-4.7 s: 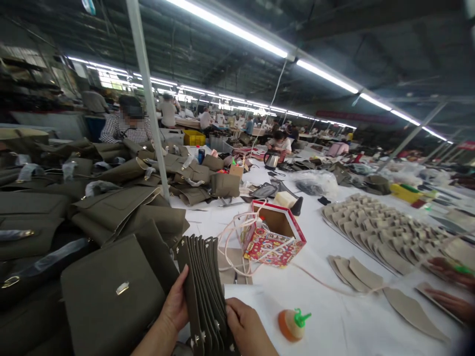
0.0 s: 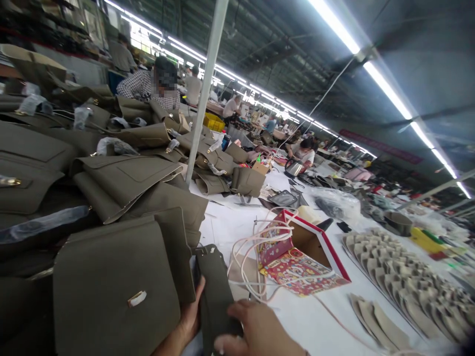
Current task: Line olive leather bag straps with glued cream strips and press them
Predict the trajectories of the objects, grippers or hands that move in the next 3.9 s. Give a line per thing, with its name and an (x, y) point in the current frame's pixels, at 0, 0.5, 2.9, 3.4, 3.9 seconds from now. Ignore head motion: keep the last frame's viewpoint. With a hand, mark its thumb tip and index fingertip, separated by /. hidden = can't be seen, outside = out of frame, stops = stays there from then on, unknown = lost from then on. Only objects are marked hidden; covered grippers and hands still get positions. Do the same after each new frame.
right hand: (219, 325)/(224, 312) (218, 253)/(219, 248) unknown

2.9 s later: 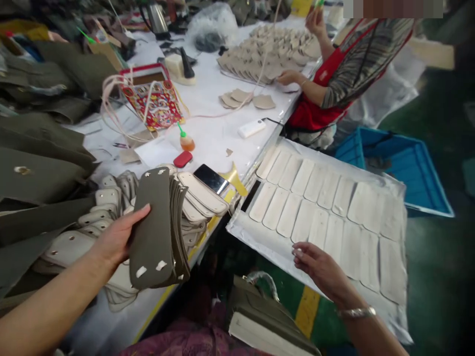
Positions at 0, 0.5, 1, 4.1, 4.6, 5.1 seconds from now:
stack of olive leather panels: (156, 227) (131, 271) outside (102, 321) (106, 329) (101, 332)
small white scrap: (298, 251) (290, 321) outside (99, 335) (123, 326) (148, 301)
left hand: (154, 213)/(161, 211) (105, 306)/(124, 267) outside (98, 344)/(74, 325) outside/(79, 338) unknown

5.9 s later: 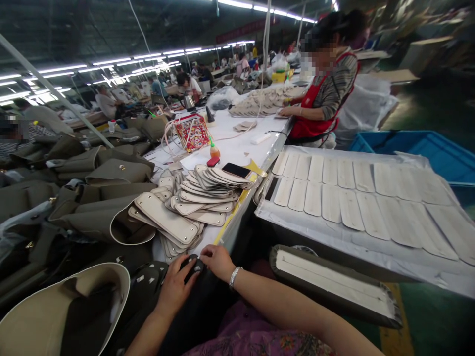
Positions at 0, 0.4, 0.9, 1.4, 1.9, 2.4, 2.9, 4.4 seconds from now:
left hand: (197, 272)/(195, 260) (195, 274)/(196, 265) (195, 273)/(196, 263) (196, 272)/(196, 263) (201, 274)/(190, 255) (186, 269)/(181, 251) (187, 274)/(185, 259) (194, 277)/(183, 251)
right hand: (201, 257)/(200, 258) (203, 254)/(201, 256) (200, 256)/(199, 258) (200, 259)/(198, 260) (203, 252)/(202, 255) (199, 255)/(197, 257) (201, 254)/(196, 254) (202, 241)/(204, 242)

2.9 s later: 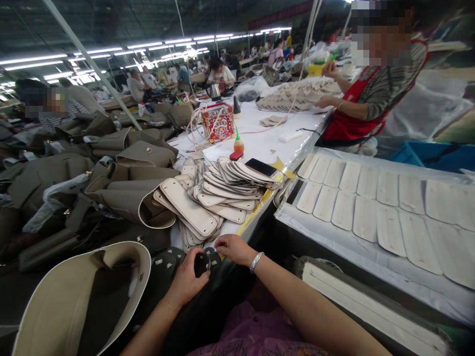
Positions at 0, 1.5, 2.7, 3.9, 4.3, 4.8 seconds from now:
olive leather panel with studs: (203, 263) (206, 264) (184, 253) (185, 237) stops
small white scrap: hidden (223, 236) (208, 267) stops
left hand: (204, 269)/(204, 252) (210, 272)/(202, 244) (169, 229)/(168, 224) (202, 280)/(204, 267) stops
right hand: (219, 250)/(214, 250) (222, 237)/(223, 239) (206, 269)/(208, 267) (210, 270)/(209, 269) (209, 271)/(209, 274) (208, 271)/(207, 274)

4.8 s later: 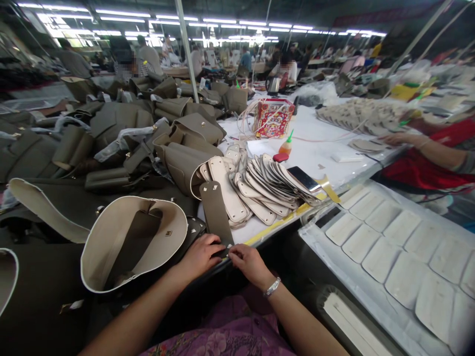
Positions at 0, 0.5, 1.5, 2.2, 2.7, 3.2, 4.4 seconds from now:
olive leather panel with studs: (216, 216) (216, 216) (216, 217) (215, 214) (215, 214) (215, 215) (235, 237)
small white scrap: (229, 252) (228, 253) (240, 255) (221, 254) (221, 252) (227, 257) (230, 241)
left hand: (221, 259)/(226, 249) (220, 259)/(226, 248) (218, 242)/(220, 240) (211, 247)/(221, 246) (208, 246)/(221, 244) (208, 245)/(221, 245) (230, 234)/(230, 234)
right hand: (231, 255)/(229, 258) (230, 256)/(229, 260) (242, 254)/(240, 254) (224, 254)/(222, 255) (223, 253)/(220, 256) (229, 258)/(228, 261) (234, 240)/(233, 241)

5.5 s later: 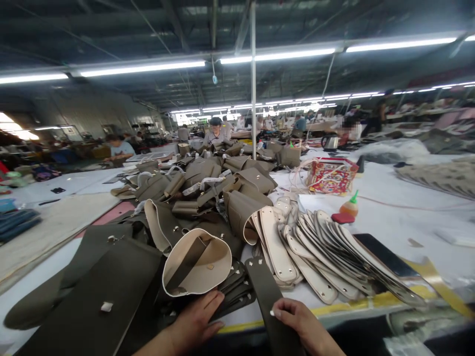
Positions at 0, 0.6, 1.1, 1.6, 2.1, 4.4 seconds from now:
stack of olive leather panels: (232, 289) (234, 289) (234, 283) (241, 289) (199, 302) (199, 302)
olive leather panel with studs: (272, 309) (280, 311) (277, 310) (286, 297) (223, 279) hidden
olive bag with cream lining: (197, 263) (197, 263) (197, 263) (197, 263) (172, 249) hidden
small white scrap: (272, 312) (275, 308) (269, 311) (290, 307) (226, 288) hidden
left hand: (219, 321)/(225, 295) (228, 309)/(224, 266) (215, 297)/(223, 267) (227, 298)/(233, 272) (197, 229)/(202, 227) outside
right hand: (273, 308)/(274, 314) (277, 308)/(278, 313) (273, 311)/(272, 314) (290, 308)/(289, 309) (230, 284)/(230, 282) unknown

